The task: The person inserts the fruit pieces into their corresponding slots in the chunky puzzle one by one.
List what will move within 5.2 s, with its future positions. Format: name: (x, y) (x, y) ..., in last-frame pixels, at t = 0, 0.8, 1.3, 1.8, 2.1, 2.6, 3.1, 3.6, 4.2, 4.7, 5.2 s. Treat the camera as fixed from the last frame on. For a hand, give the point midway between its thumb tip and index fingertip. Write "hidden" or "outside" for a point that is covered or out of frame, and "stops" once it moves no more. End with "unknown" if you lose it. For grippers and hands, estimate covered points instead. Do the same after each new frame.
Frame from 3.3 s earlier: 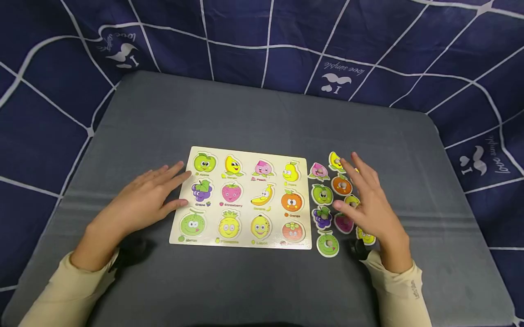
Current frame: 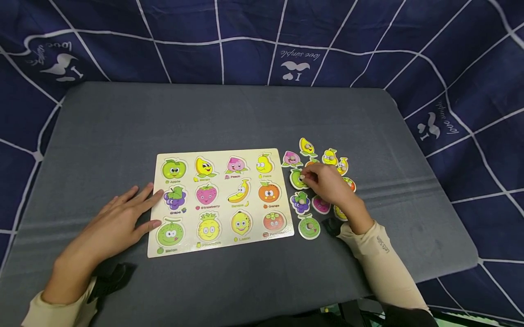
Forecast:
green apple puzzle piece: (300, 179) (290, 176) (280, 175) (271, 174) (266, 174) (256, 173) (240, 174) (231, 173) (221, 174) (212, 175) (208, 174)
right hand: (300, 179) (291, 176) (281, 173) (273, 172) (268, 172) (257, 171) (243, 171) (231, 171) (223, 171) (214, 173) (211, 171)

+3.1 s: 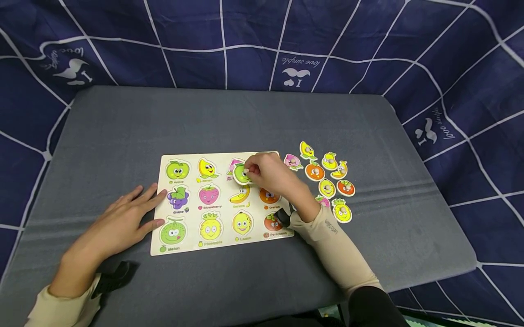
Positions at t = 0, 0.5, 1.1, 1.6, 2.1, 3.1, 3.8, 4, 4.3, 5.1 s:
green apple puzzle piece: (242, 174) (233, 173) (223, 174) (215, 174) (211, 174) (202, 169) (194, 169) (191, 168) (188, 169) (179, 169)
right hand: (245, 171) (234, 171) (226, 172) (217, 173) (214, 171) (202, 167) (194, 167) (192, 167) (188, 168) (176, 168)

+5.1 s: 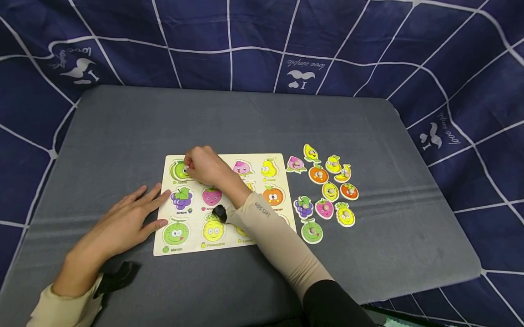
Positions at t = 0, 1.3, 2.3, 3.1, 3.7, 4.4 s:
right hand: (180, 168) (178, 168) (190, 161) (216, 155) (239, 155) (256, 153)

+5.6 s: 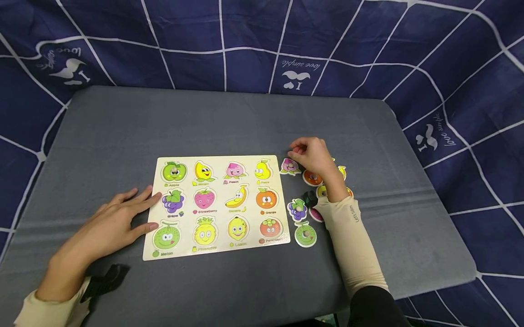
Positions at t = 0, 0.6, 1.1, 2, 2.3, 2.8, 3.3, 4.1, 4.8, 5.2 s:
yellow mango puzzle piece: hidden hidden (305, 154) (305, 155) (305, 155) (305, 155) (306, 153) (304, 153) (294, 152) (287, 153)
right hand: (287, 151) (298, 151) (305, 152) (305, 155) (305, 156) (305, 156) (306, 155) (304, 153) (294, 152) (287, 153)

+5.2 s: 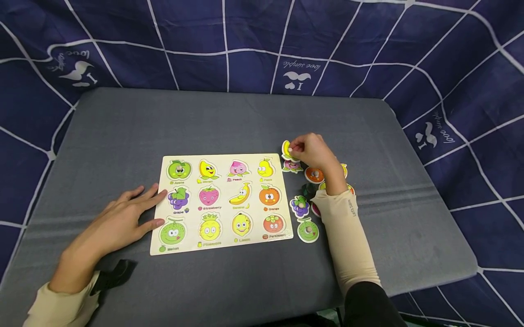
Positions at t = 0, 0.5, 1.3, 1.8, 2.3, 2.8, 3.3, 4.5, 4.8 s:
yellow mango puzzle piece: (289, 151) (278, 152) (258, 153) (247, 154) (237, 153) (225, 157) (217, 163) (207, 168) (207, 168)
right hand: (289, 151) (277, 152) (257, 153) (247, 154) (236, 154) (224, 158) (215, 164) (203, 169) (202, 169)

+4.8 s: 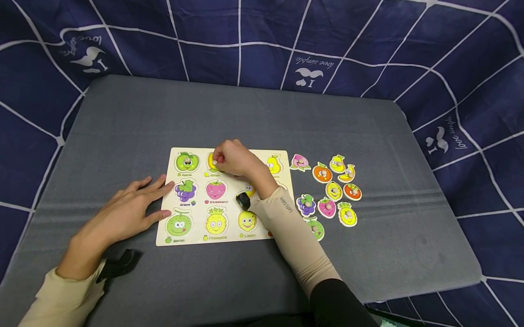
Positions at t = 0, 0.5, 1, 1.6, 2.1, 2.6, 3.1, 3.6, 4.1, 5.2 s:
right hand: (211, 163) (211, 164) (216, 162) (230, 159) (241, 160) (252, 158) (263, 158) (274, 158) (284, 156) (298, 163)

